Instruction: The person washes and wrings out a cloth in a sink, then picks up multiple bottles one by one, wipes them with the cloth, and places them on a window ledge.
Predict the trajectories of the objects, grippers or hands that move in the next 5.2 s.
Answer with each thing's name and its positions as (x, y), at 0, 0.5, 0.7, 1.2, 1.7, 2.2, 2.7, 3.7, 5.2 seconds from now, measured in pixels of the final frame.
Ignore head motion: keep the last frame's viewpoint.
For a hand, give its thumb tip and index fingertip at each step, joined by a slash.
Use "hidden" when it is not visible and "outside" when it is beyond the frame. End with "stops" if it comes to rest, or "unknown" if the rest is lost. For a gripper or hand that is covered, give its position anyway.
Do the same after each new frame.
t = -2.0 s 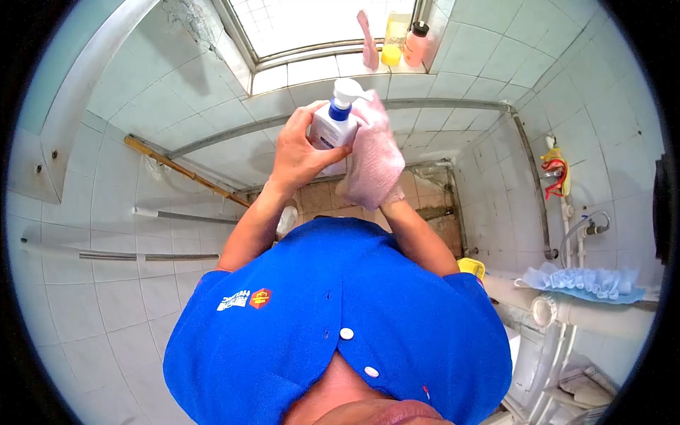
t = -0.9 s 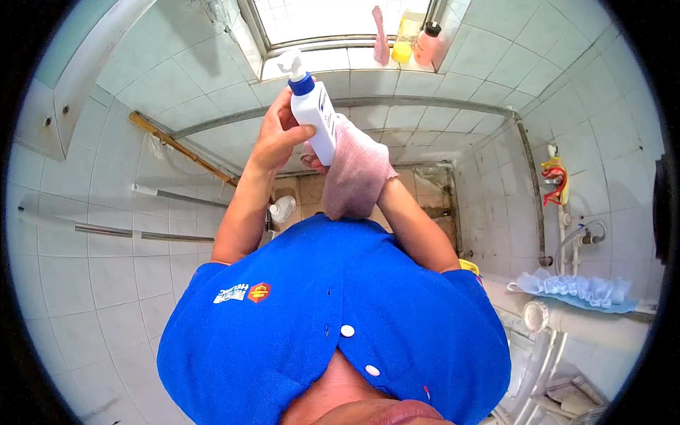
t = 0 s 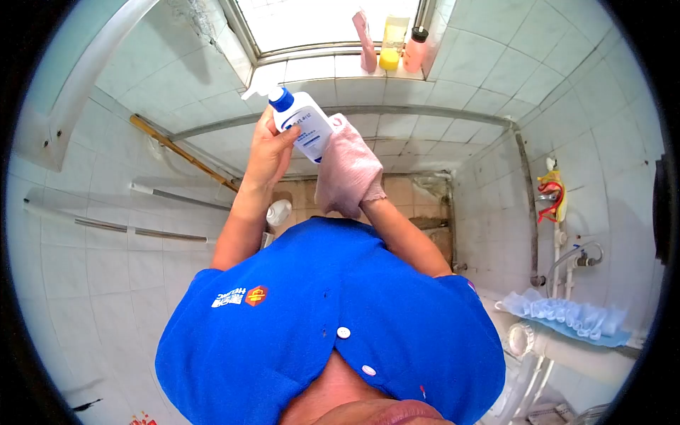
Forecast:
white pump bottle with blue collar: (305, 125) (334, 76) (335, 45) (350, 42) stops
pink cloth: (346, 168) (373, 169) (386, 165) (389, 161) (390, 174) (382, 195) (340, 220) (337, 233) (379, 177)
large white detergent jug: (278, 214) (278, 214) (278, 214) (278, 214) (278, 214) (278, 214) (278, 214) (288, 234) (330, 155)
left hand: (304, 130)/(299, 100) (332, 72)/(318, 58) (342, 42)/(325, 32) (358, 53)/(347, 48) (345, 135)/(340, 128) (290, 250)/(289, 252) (281, 230)/(276, 224) (294, 230)/(298, 219) (311, 172)/(301, 125)
right hand: (326, 162)/(328, 139) (352, 173)/(350, 163) (365, 155)/(363, 151) (372, 145)/(375, 139) (378, 140)/(373, 145) (366, 177)/(365, 176) (322, 220)/(330, 211) (330, 233)/(332, 226) (350, 158)/(359, 136)

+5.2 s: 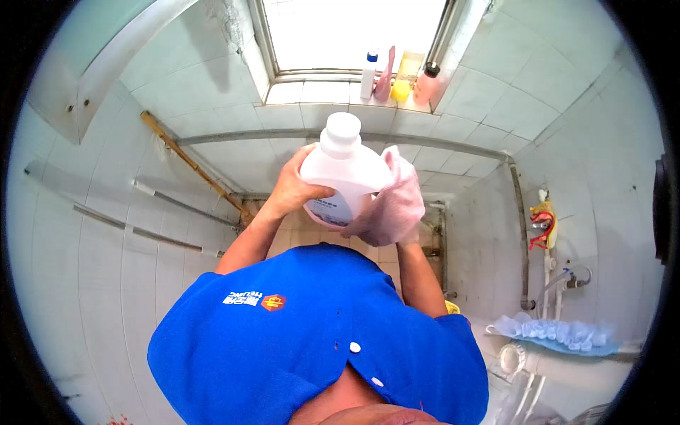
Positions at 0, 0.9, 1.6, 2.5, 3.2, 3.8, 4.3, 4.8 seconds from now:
pink cloth: (395, 202) (349, 188) (377, 145) (404, 145) (357, 157) (371, 143) (405, 145) (400, 150)
large white detergent jug: (342, 178) (322, 139) (333, 154) (330, 164) (321, 139) (321, 135) (310, 132) (328, 133)
left hand: (331, 192)/(324, 147) (312, 155)/(331, 163) (336, 172)/(331, 159) (323, 189)/(323, 172) (320, 165)/(324, 149) (312, 162)/(318, 142) (279, 153)/(280, 145) (304, 155)/(312, 138)
right hand: (370, 182)/(380, 163) (334, 181)/(343, 168) (364, 133)/(375, 109) (362, 139)/(381, 120) (329, 149)/(330, 130) (357, 120)/(363, 102) (394, 119)/(386, 109) (384, 150)/(388, 134)

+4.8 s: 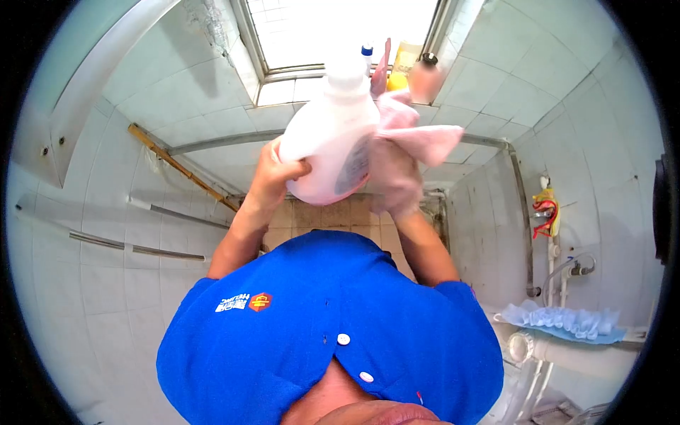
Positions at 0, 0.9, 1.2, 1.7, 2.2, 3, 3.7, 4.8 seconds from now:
pink cloth: (404, 149) (390, 177) (372, 184) (384, 147) (367, 147) (366, 181) (361, 205) (397, 153)
large white detergent jug: (329, 140) (312, 130) (324, 118) (311, 114) (313, 124) (332, 118) (325, 150) (323, 142)
left hand: (306, 165)/(312, 145) (263, 135)/(263, 136) (293, 142)/(291, 137) (296, 145)/(294, 140) (315, 145)/(312, 129) (329, 154)/(325, 131) (291, 115)/(298, 85) (330, 124)/(312, 93)
right hand: (387, 150)/(390, 133) (395, 138)/(376, 125) (360, 136)/(362, 117) (351, 157)/(364, 136) (321, 146)/(326, 117) (366, 132)/(333, 129) (326, 146)/(305, 154) (375, 145)/(372, 119)

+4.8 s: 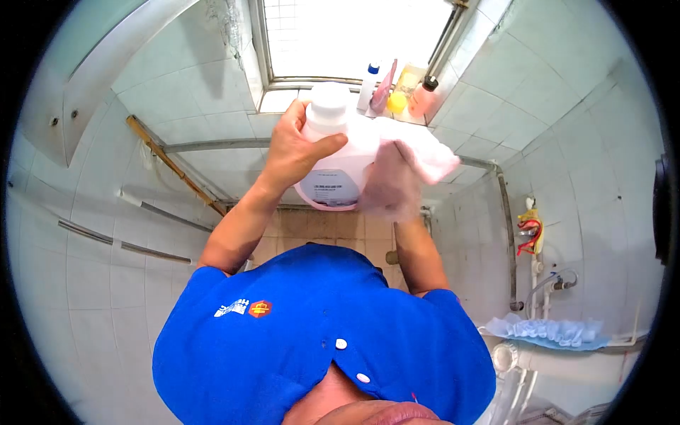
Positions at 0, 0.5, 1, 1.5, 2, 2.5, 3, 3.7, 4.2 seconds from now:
pink cloth: (404, 170) (377, 163) (374, 178) (388, 185) (403, 178) (393, 173) (411, 182) (398, 173) (408, 176)
large white detergent jug: (338, 154) (326, 165) (320, 169) (325, 162) (333, 150) (322, 155) (327, 164) (323, 152) (330, 151)
left hand: (347, 138)/(330, 107) (340, 154)/(322, 122) (327, 160)/(310, 128) (308, 133)/(298, 107) (302, 176)/(305, 144) (282, 163)/(299, 145) (273, 161)/(297, 150) (274, 151)/(293, 139) (282, 150)/(300, 137)
right hand: (383, 161)/(384, 137) (351, 145)/(343, 122) (341, 185)/(343, 149) (362, 164)/(363, 149) (380, 154)/(386, 129) (364, 178)/(371, 142) (373, 186)/(373, 153) (366, 144)/(381, 123) (367, 178)/(373, 140)

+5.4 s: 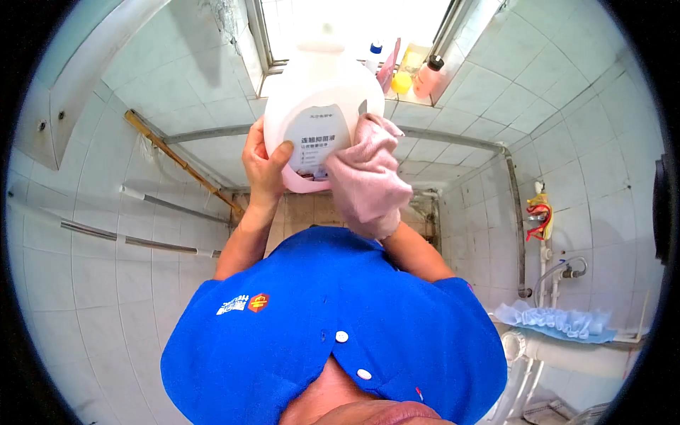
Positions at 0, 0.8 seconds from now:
pink cloth: (369, 175) (397, 164)
left hand: (285, 142)/(275, 117) (274, 125)/(290, 113)
right hand: (344, 170)/(336, 170) (354, 156)/(382, 115)

